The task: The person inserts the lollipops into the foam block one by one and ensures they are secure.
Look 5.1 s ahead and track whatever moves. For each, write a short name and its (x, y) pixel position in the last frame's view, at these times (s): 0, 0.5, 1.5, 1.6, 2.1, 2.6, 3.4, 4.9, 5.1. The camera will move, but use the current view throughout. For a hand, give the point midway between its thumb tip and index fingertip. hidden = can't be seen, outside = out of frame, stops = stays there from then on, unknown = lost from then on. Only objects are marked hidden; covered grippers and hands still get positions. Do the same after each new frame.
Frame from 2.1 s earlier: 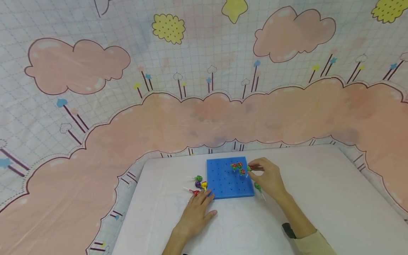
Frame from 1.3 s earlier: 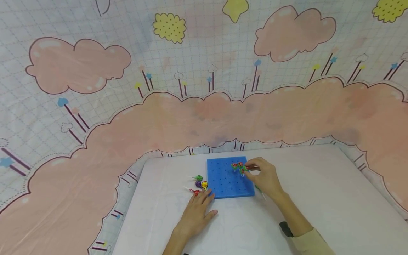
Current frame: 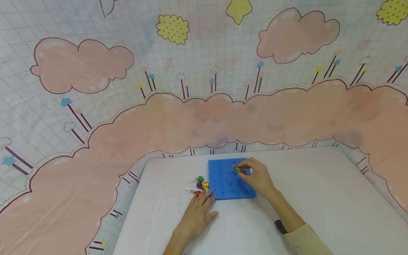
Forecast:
green lollipop: (238, 170) (238, 180) hidden hidden (236, 177) (237, 171) stops
right hand: (234, 171) (234, 173) (233, 181) (233, 181) (230, 177) (230, 173) stops

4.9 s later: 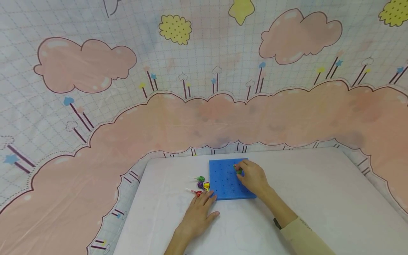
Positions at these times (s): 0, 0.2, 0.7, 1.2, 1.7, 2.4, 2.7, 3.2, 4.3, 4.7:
green lollipop: hidden hidden hidden (260, 188) (259, 188) (261, 186) (263, 180) (265, 176) (250, 174) (249, 175)
right hand: (232, 173) (233, 173) (236, 171) (251, 172) (255, 185) (255, 186) (256, 181) (256, 175) (246, 175) (244, 176)

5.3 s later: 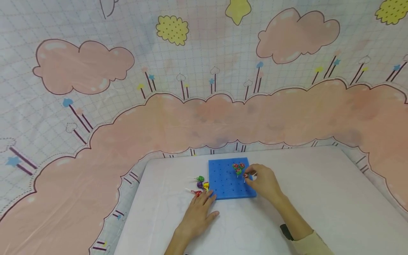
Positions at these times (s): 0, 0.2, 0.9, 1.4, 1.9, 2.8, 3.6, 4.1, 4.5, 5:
green lollipop: (201, 178) (201, 178) (201, 178) (201, 178) (201, 178) (201, 178) (201, 174) (200, 171) (198, 167) (202, 165)
right hand: (241, 177) (241, 178) (240, 180) (241, 180) (242, 177) (249, 189) (248, 185) (247, 191) stops

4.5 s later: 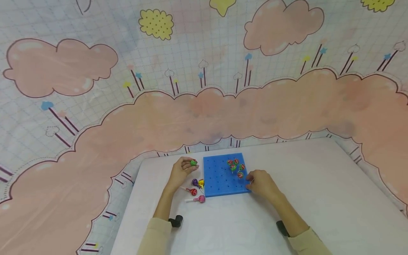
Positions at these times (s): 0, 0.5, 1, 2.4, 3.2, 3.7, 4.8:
green lollipop: (193, 163) (196, 161) (202, 160) (207, 159) (208, 160) stops
left hand: (191, 164) (195, 160) (201, 161) (205, 158) (205, 160) (206, 162) (201, 163)

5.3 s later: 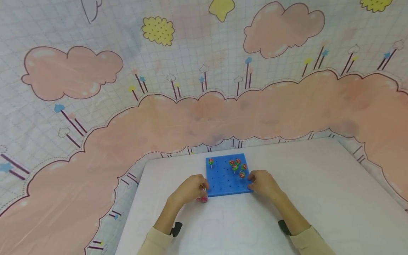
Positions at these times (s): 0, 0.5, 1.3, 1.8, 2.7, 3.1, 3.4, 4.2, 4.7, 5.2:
pink lollipop: (204, 199) (205, 197) (205, 192) (207, 179) (212, 164) (214, 163) stops
left hand: (203, 193) (202, 199) (203, 193) (205, 180) (210, 165) (212, 164) (213, 165) stops

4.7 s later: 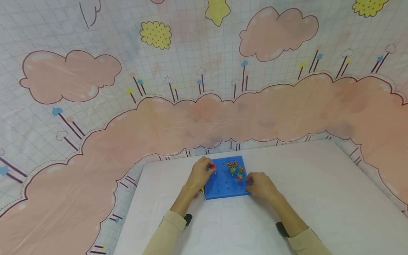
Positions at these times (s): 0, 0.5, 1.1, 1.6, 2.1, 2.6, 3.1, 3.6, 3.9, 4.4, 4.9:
red lollipop: (194, 194) (194, 194) (194, 194) (194, 194) (194, 194) (194, 193) (193, 193) (193, 193) (193, 193) (193, 188) (198, 179)
left hand: (211, 168) (212, 169) (211, 168) (204, 171) (196, 186) (193, 194) (192, 194) (192, 194) (191, 194) (191, 189) (197, 180)

